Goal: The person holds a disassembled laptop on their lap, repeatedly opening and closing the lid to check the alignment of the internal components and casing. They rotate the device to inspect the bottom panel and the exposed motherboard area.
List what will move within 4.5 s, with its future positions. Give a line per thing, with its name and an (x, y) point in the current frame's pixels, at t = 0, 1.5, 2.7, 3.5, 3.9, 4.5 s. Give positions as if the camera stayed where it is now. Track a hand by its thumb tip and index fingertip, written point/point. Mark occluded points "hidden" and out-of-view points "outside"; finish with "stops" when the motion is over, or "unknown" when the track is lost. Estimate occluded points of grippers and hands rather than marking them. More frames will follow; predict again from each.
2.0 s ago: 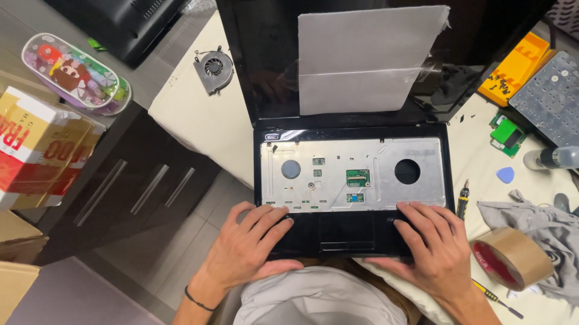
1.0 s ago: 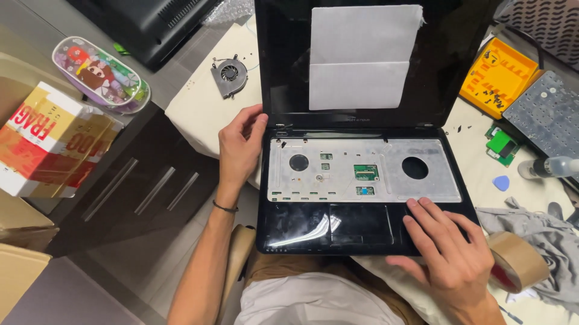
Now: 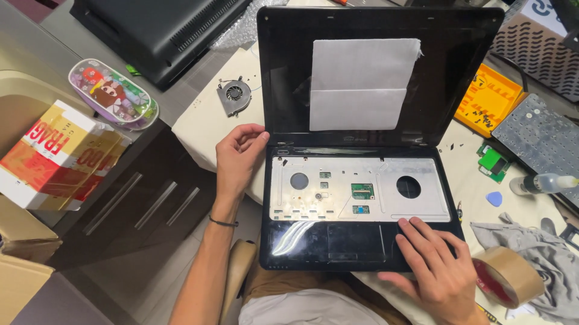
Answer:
black disassembled laptop: (360, 152) (356, 164) (356, 168) (355, 166) (356, 166) (360, 170)
left hand: (266, 134)/(265, 130) (273, 136)/(264, 143) (274, 135)/(264, 142) (273, 137)/(269, 137) (273, 136)/(270, 135) (331, 284)/(328, 239)
right hand: (377, 272)/(399, 238) (363, 272)/(393, 243) (364, 271)/(392, 243) (364, 271)/(392, 243) (376, 272)/(398, 238) (433, 281)/(439, 245)

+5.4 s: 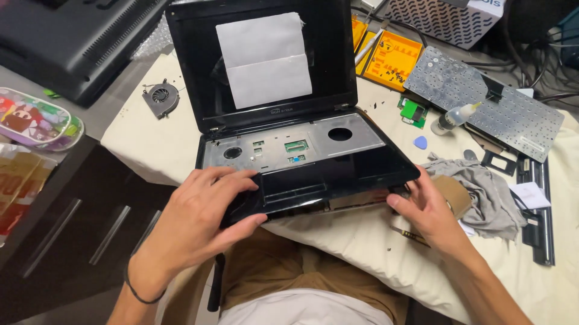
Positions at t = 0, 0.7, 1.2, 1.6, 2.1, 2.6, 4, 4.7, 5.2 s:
black disassembled laptop: (286, 131) (278, 105) (283, 121) (281, 155) (276, 157) (293, 202) (269, 163) (269, 169) (273, 167)
left hand: (262, 217)/(252, 189) (191, 174)/(206, 148) (208, 214)/(203, 168) (198, 264)/(194, 214) (191, 261)/(188, 212) (208, 268)/(226, 249) (132, 142)/(160, 147) (163, 200)/(173, 189) (194, 207)/(164, 195)
right hand: (392, 197)/(392, 162) (432, 117)/(407, 116) (399, 104)/(374, 104) (408, 123)/(379, 137) (422, 102)/(368, 125) (447, 167)/(385, 186) (403, 136)/(370, 172) (369, 220)/(374, 192) (342, 226)/(364, 220)

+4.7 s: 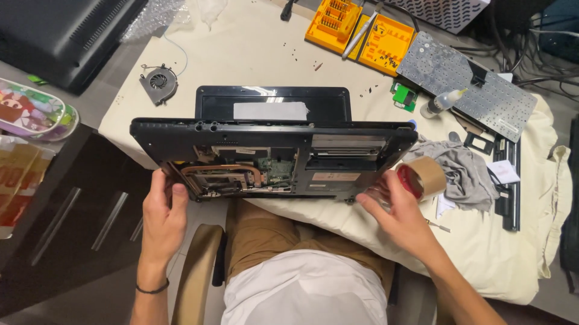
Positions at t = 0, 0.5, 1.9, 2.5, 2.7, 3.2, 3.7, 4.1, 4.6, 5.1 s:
black disassembled laptop: (273, 152) (277, 150) (291, 145) (294, 143) (297, 140) (292, 135) stops
left hand: (174, 184)/(181, 174) (203, 191)/(173, 180) (190, 188)/(180, 187) (187, 184)/(181, 182) (188, 182)/(183, 181) (188, 176)/(184, 182) (190, 174)/(186, 184) (189, 173)/(187, 180) (188, 184)/(184, 182) (218, 192)/(217, 190)
right hand: (366, 197)/(370, 171) (342, 203)/(361, 197) (371, 182)/(371, 186) (371, 163)/(367, 181) (370, 162)/(367, 180) (370, 160)/(367, 175) (371, 160)/(366, 174) (372, 161)/(366, 175) (372, 173)/(373, 172) (358, 185)/(368, 189)

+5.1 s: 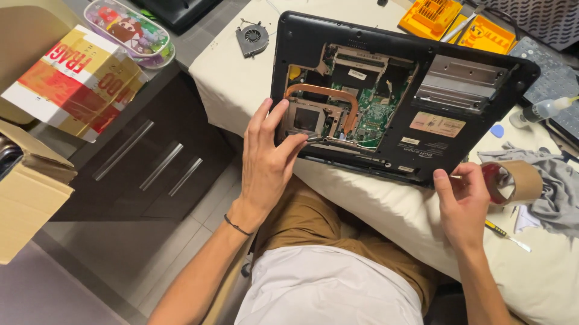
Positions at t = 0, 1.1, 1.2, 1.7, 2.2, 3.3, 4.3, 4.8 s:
left hand: (302, 140)/(303, 137) (305, 132)/(301, 132) (305, 131)/(305, 133) (300, 135)/(312, 134) (300, 141)/(311, 134) (287, 124)/(270, 111) (282, 125)/(271, 109) (282, 125)/(271, 111)

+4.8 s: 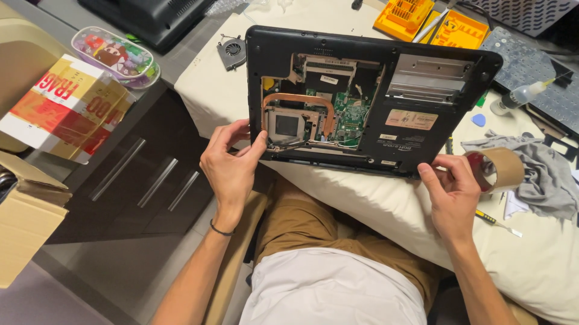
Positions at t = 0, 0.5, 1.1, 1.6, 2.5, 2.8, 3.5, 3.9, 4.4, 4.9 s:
left hand: (263, 133)/(251, 121) (263, 134)/(249, 124) (269, 138)/(250, 128) (269, 136)/(251, 132) (268, 139)/(247, 137) (268, 140)/(248, 140) (268, 140)/(248, 139) (268, 142)/(249, 139) (265, 151)/(249, 158) (265, 151)/(252, 157)

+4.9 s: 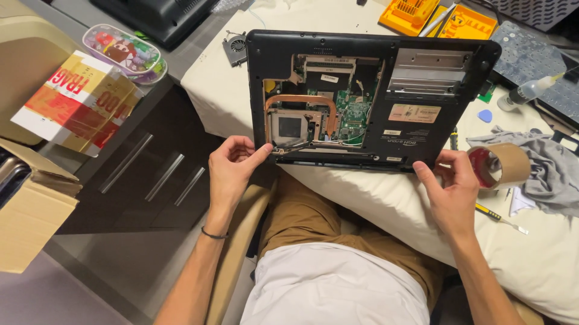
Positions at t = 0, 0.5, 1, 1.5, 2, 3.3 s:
black disassembled laptop: (362, 99) (363, 100) (371, 98) (374, 88) (378, 69) (382, 73)
left hand: (269, 145)/(256, 151) (271, 145)/(253, 155) (286, 155)/(265, 164) (287, 142)/(272, 159) (278, 137)/(279, 128) (299, 170)/(294, 160)
right hand: (419, 163)/(432, 159) (418, 163)/(432, 159) (428, 156)/(448, 141) (441, 139)/(465, 123) (460, 111)/(485, 89) (473, 110)/(492, 84)

